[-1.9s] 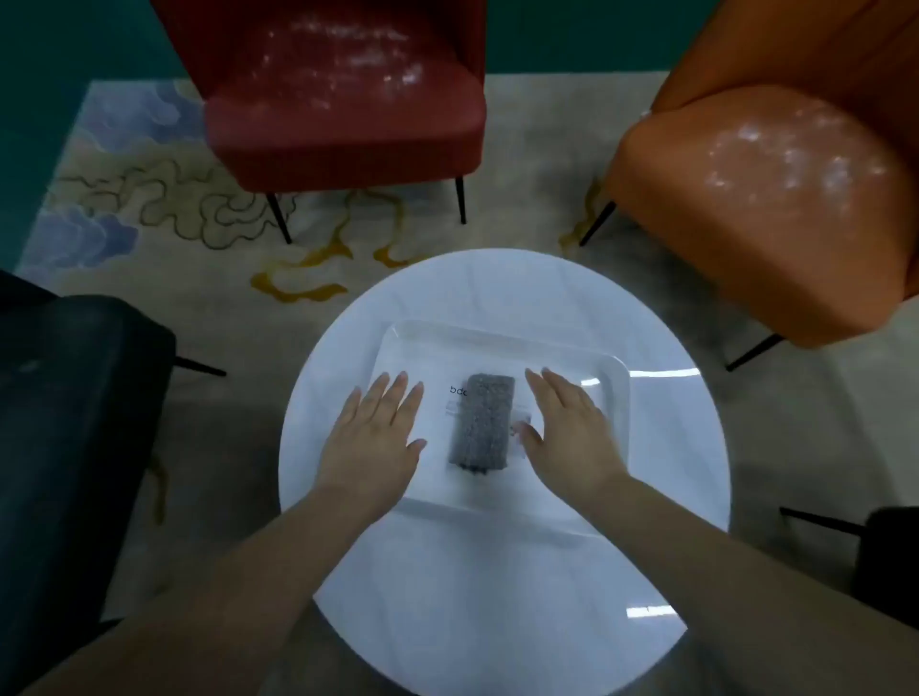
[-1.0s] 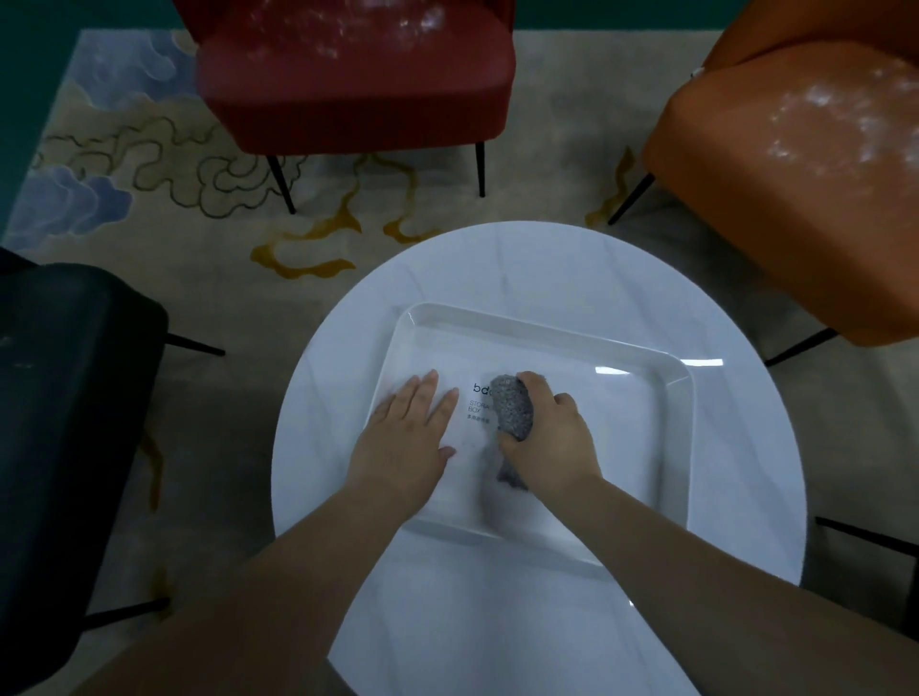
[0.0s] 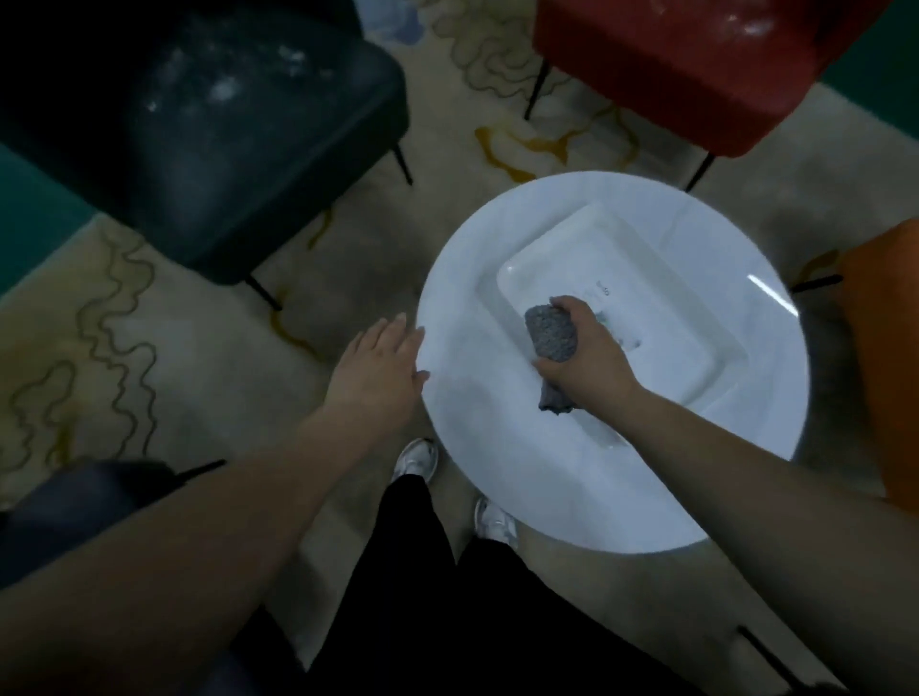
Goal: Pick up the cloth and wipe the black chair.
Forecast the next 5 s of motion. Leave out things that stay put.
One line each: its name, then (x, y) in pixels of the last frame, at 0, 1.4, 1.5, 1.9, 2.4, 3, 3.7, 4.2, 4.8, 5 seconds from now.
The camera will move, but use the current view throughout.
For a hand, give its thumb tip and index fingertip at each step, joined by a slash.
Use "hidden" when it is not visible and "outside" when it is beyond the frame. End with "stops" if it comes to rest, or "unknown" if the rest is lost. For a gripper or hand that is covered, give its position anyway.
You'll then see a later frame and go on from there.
gray cloth: (553, 342) outside outside outside outside outside outside outside outside outside
left hand: (425, 364)/(418, 321) outside outside outside outside outside outside outside outside outside
right hand: (533, 359)/(551, 300) outside outside outside outside outside outside outside outside outside

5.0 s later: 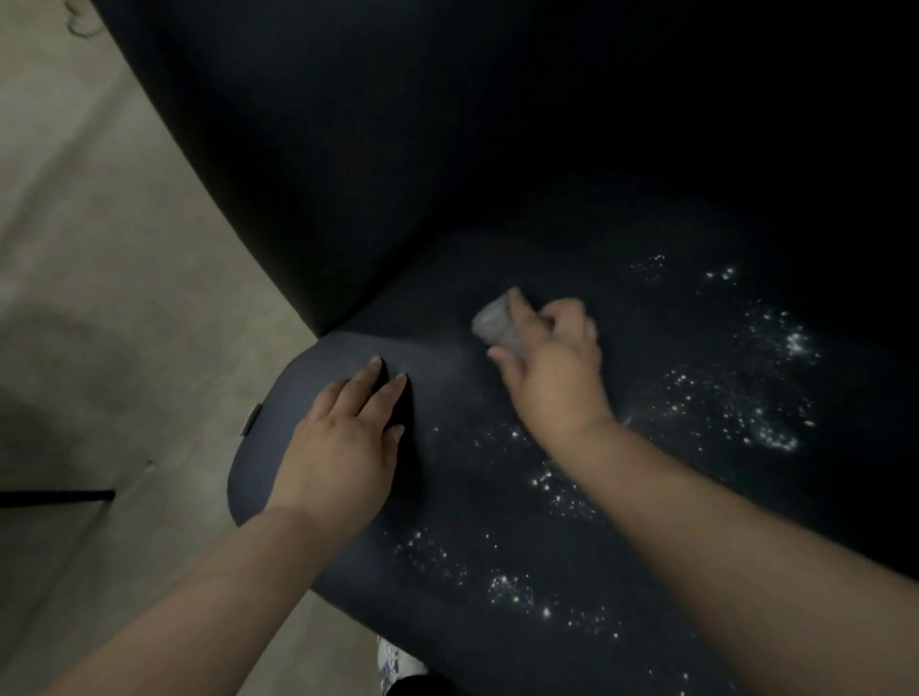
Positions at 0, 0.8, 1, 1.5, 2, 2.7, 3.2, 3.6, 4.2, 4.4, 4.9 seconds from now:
gray cloth: (498, 324) (436, 391) (454, 435) (416, 454) (403, 554) (427, 539) (496, 585) (499, 624) (511, 512) (594, 495) (537, 486)
left hand: (398, 424)/(398, 369) (365, 458)/(365, 399) (360, 480)/(357, 411) (354, 512)/(351, 436) (341, 518)/(346, 446) (376, 505)/(379, 433) (435, 483)/(426, 413) (433, 477)/(431, 410) (450, 497)/(446, 425) (466, 474)/(462, 405) (476, 454)/(476, 386)
right hand: (494, 346)/(517, 284) (438, 407)/(444, 360) (463, 456)/(458, 400) (417, 477)/(422, 423) (414, 586)/(392, 522) (438, 565)/(422, 509) (510, 620)/(490, 555) (510, 648)/(494, 584) (526, 533)/(522, 474) (596, 514)/(613, 456) (539, 511)/(543, 451)

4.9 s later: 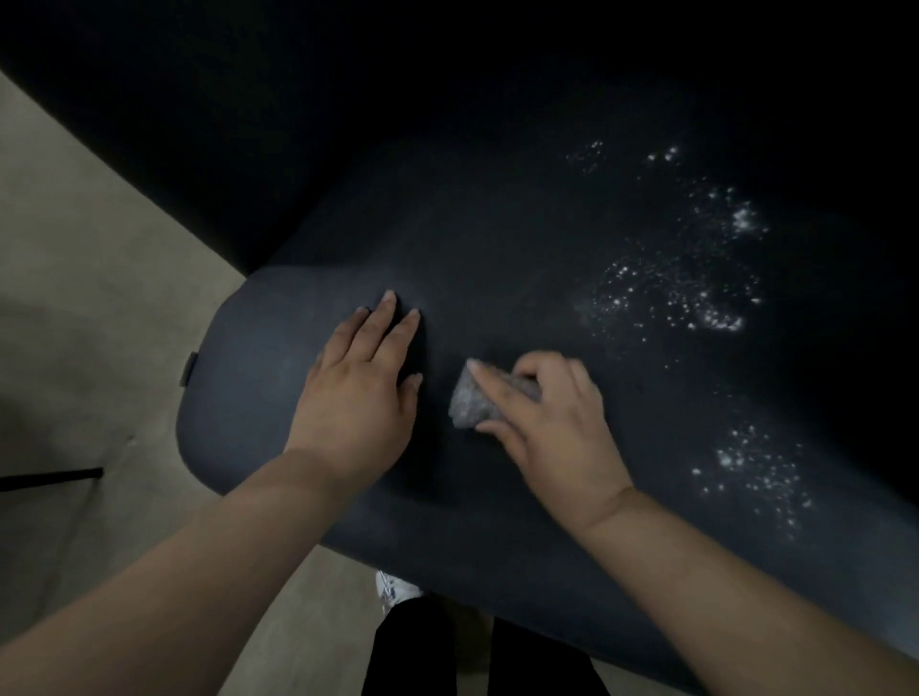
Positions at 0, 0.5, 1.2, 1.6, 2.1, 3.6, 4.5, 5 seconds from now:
gray cloth: (478, 397) (534, 276) (564, 223) (563, 205) (566, 153) (661, 171) (695, 283) (668, 121)
left hand: (415, 373)/(408, 306) (472, 315)/(458, 246) (506, 238)/(490, 176) (509, 230)/(494, 169) (517, 226)/(499, 165) (597, 239)/(584, 188) (603, 277)/(594, 218) (597, 283)/(592, 224)
right hand: (485, 422)/(479, 361) (541, 293)/(546, 236) (563, 244)/(572, 184) (565, 229)/(570, 165) (573, 170)/(579, 114) (668, 194)/(676, 135) (700, 310)/(707, 246) (674, 126)/(678, 90)

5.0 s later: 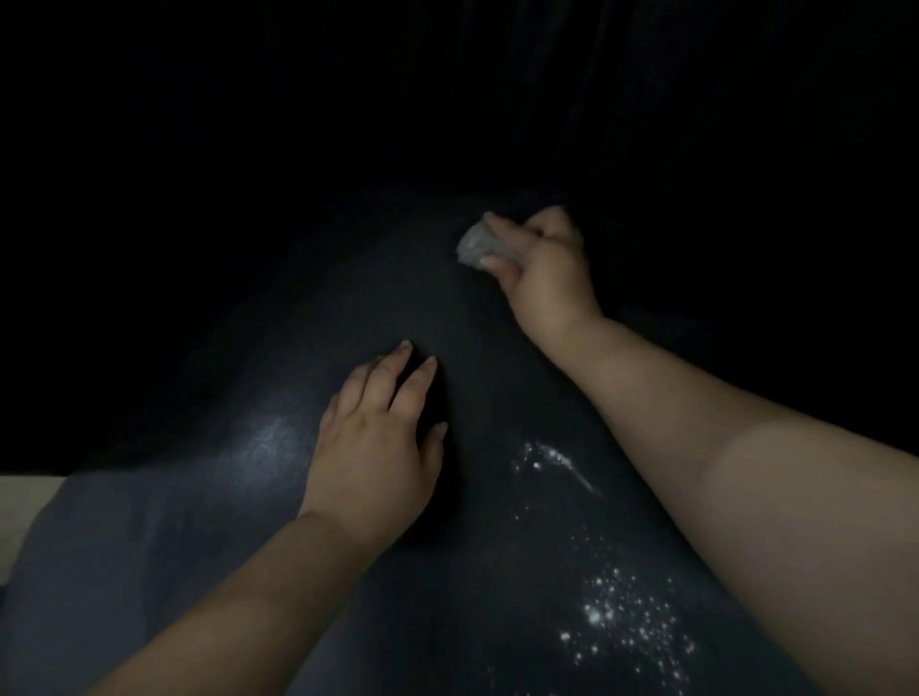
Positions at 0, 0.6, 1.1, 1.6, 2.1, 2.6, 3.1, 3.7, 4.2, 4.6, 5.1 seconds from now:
gray cloth: (485, 245) (529, 445) (564, 475) (544, 407) (520, 429) (458, 622) (524, 677) outside outside (703, 622) (611, 613)
left hand: (435, 430)/(423, 365) (455, 471)/(450, 388) (435, 558)/(433, 470) (412, 571)/(409, 484) (409, 578)/(402, 488) (406, 607)/(404, 517) (380, 685)/(385, 588) outside/(367, 616) (431, 692)/(439, 597) (516, 631)/(523, 544) (515, 632)/(520, 547)
right hand: (490, 252)/(488, 214) (541, 474)/(528, 412) (569, 496)/(574, 439) (547, 424)/(561, 371) (509, 446)/(534, 446) (471, 649)/(451, 590) outside/(536, 642) outside outside/(553, 678) (699, 637)/(766, 607) (615, 635)/(642, 580)

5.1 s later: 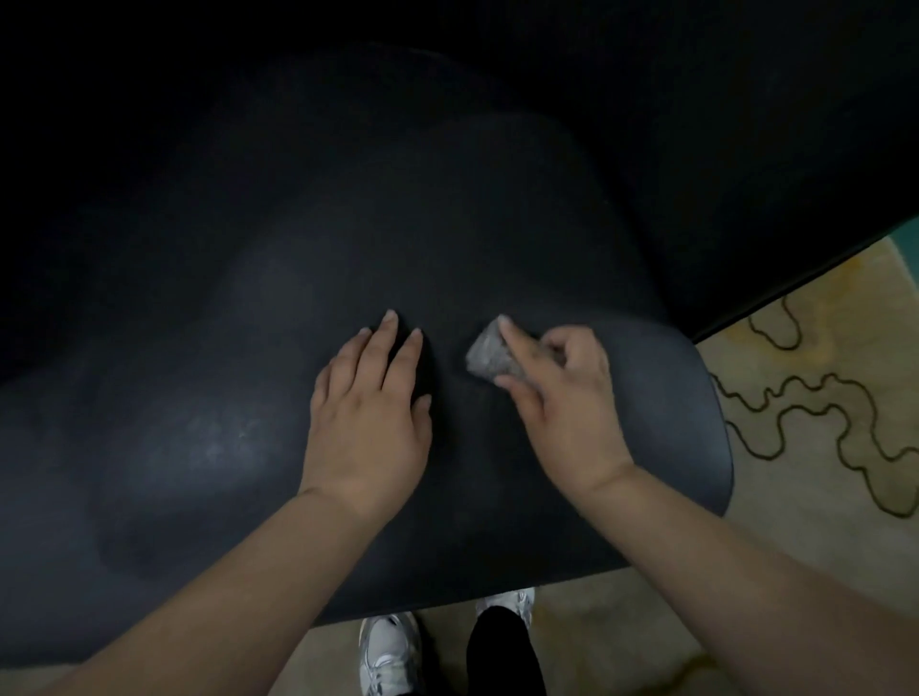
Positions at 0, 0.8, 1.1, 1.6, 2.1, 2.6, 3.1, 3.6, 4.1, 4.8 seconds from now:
gray cloth: (495, 354) (462, 360) (508, 316) (435, 380) (416, 381) (405, 333) (516, 411) (558, 388) (450, 432) hidden
left hand: (421, 396)/(409, 332) (407, 408)/(396, 345) (381, 437)/(369, 372) (378, 445)/(364, 377) (377, 446)/(361, 381) (360, 423)/(344, 362) (318, 484)/(305, 420) (299, 507)/(284, 439) (259, 544)/(248, 459) unknown
right hand: (505, 374)/(509, 315) (481, 380)/(473, 323) (510, 340)/(522, 283) (449, 403)/(451, 345) (430, 399)/(421, 345) (423, 354)/(413, 296) (511, 437)/(543, 391) (562, 410)/(592, 368) (449, 444)/(467, 382) unknown

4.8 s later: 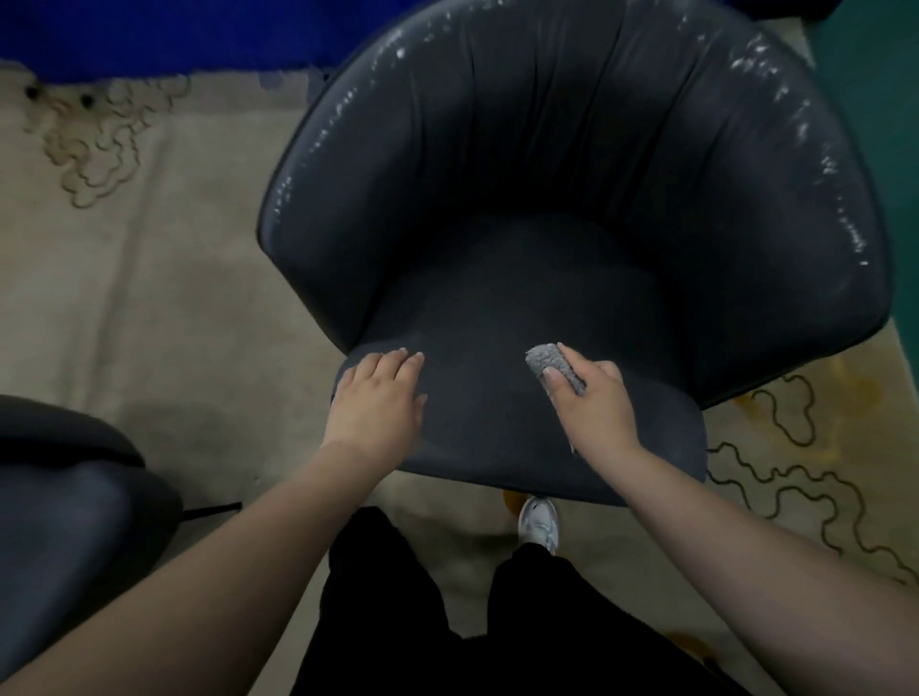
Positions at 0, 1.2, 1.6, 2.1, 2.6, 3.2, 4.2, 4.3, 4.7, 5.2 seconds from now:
gray cloth: (550, 366) (383, 217) (350, 210) (301, 222) (285, 188) (295, 178) (333, 136) (348, 116) (361, 85) (381, 67)
left hand: (420, 391)/(414, 347) (241, 185)/(251, 144) (276, 145)/(299, 95) (287, 167)/(310, 106) (292, 171)/(317, 101) (305, 140)/(331, 88) (335, 95)/(363, 48) (342, 83)/(372, 39) (350, 66)/(384, 22) (365, 48)/(405, 15)
right hand: (552, 364)/(563, 340) (378, 220)/(409, 198) (340, 212)/(377, 203) (291, 221)/(330, 217) (279, 201)/(308, 175) (287, 190)/(318, 164) (325, 146)/(360, 123) (338, 126)/(373, 105) (352, 98)/(384, 76) (370, 77)/(405, 60)

